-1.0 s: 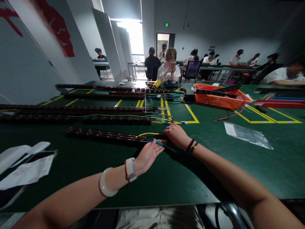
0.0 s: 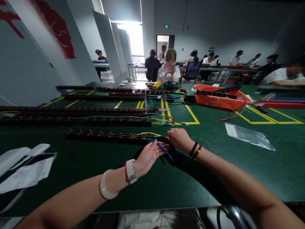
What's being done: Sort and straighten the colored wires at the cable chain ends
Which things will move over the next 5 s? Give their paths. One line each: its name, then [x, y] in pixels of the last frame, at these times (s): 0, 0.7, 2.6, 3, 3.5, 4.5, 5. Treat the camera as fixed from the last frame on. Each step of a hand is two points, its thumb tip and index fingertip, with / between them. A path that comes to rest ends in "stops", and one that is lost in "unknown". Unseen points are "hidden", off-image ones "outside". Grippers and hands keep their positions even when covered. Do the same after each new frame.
short black cable chain with colored wires: [109, 137] [110, 137] [116, 127] [116, 124] [118, 121] [115, 121] [113, 121]
long black cable chain with colored wires: [78, 111] [78, 111] [78, 111] [78, 111] [78, 111] [76, 100] [74, 92]
left hand: [158, 140]/[164, 144] [159, 140]/[164, 142] [108, 130]/[84, 129] [108, 128]/[84, 127] [109, 124]/[86, 122] stops
right hand: [167, 138]/[171, 138] [167, 149]/[171, 149] [146, 130]/[147, 124] [144, 129]/[145, 124] [142, 126]/[144, 121] [162, 103]/[160, 104] [159, 77]/[158, 78]

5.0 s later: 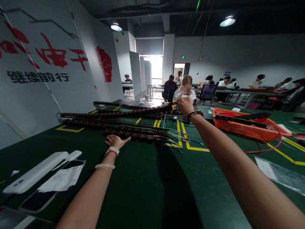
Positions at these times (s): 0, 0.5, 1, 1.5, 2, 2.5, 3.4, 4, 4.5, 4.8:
long black cable chain with colored wires: [117, 114] [115, 121] [110, 130] [106, 131] [100, 148] [102, 155] [121, 151] [124, 154] stops
left hand: [130, 138]/[111, 135] [114, 128]/[116, 129] [104, 127]/[112, 125] [105, 130]/[107, 129] [113, 148]/[113, 149] [132, 169]/[142, 158] [197, 179]/[208, 192] [185, 169]/[191, 173] [185, 169]/[193, 173] [186, 169]/[193, 174]
right hand: [179, 102]/[178, 102] [170, 112]/[169, 113] [167, 153]/[165, 147] [176, 154]/[175, 149] [184, 166]/[182, 161] [181, 171]/[180, 168] [183, 175]/[187, 174] [187, 171]/[187, 173] [191, 177]/[191, 173] [190, 172]/[192, 174]

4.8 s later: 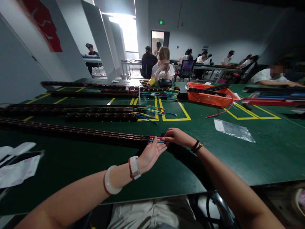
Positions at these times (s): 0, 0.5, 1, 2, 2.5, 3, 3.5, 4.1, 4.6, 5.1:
left hand: [158, 137]/[165, 140] [157, 136]/[166, 139] [157, 136]/[165, 137] [158, 136]/[167, 140] [161, 138]/[170, 143] [170, 145]/[175, 156] [168, 143]/[173, 149] [157, 134]/[163, 135] stops
right hand: [162, 138]/[165, 140] [161, 132]/[165, 132] [169, 135]/[175, 138] [167, 136]/[173, 139] [166, 139]/[173, 145] [166, 134]/[171, 136] [159, 142]/[161, 139] [162, 139]/[160, 139] [165, 140]/[168, 137] [165, 137]/[168, 137]

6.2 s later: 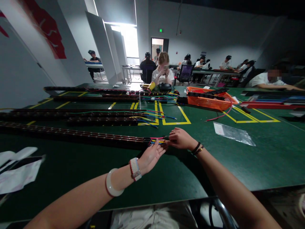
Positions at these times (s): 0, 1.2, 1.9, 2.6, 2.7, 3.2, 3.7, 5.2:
left hand: [160, 141]/[165, 141] [159, 139]/[166, 141] [172, 148]/[176, 162] [166, 143]/[173, 155] [163, 141]/[172, 150] [158, 139]/[162, 140] [157, 138]/[166, 141] [159, 139]/[167, 140]
right hand: [166, 143]/[173, 144] [165, 143]/[172, 149] [165, 142]/[174, 147] [160, 144]/[162, 141] [160, 143]/[162, 141] [162, 143]/[160, 142] [167, 142]/[169, 142] [166, 137]/[169, 140]

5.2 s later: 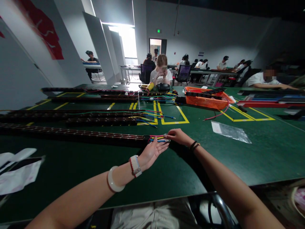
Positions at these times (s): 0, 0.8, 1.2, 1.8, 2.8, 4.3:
left hand: [158, 138]/[166, 139] [157, 137]/[164, 140] [164, 142]/[168, 144] [170, 147]/[169, 154] [161, 137]/[165, 138] [157, 137]/[163, 138]
right hand: [165, 136]/[168, 139] [167, 139]/[172, 145] [164, 141]/[171, 146] [166, 135]/[174, 142] [160, 136]/[162, 138] [163, 135]/[164, 136]

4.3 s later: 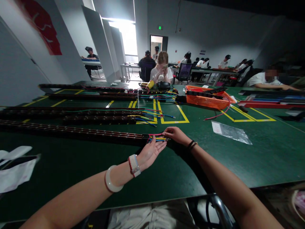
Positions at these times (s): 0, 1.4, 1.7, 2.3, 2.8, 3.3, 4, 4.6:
left hand: [156, 136]/[163, 137] [157, 137]/[165, 139] [157, 137]/[166, 139] [163, 140]/[170, 147] [164, 142]/[169, 149] [164, 142]/[170, 147] [156, 136]/[167, 140] [156, 136]/[161, 140]
right hand: [162, 134]/[164, 136] [163, 135]/[169, 139] [167, 132]/[175, 140] [164, 138]/[171, 143] [166, 132]/[171, 137] [159, 141]/[159, 138] [157, 141]/[161, 141] [161, 147]/[159, 141]

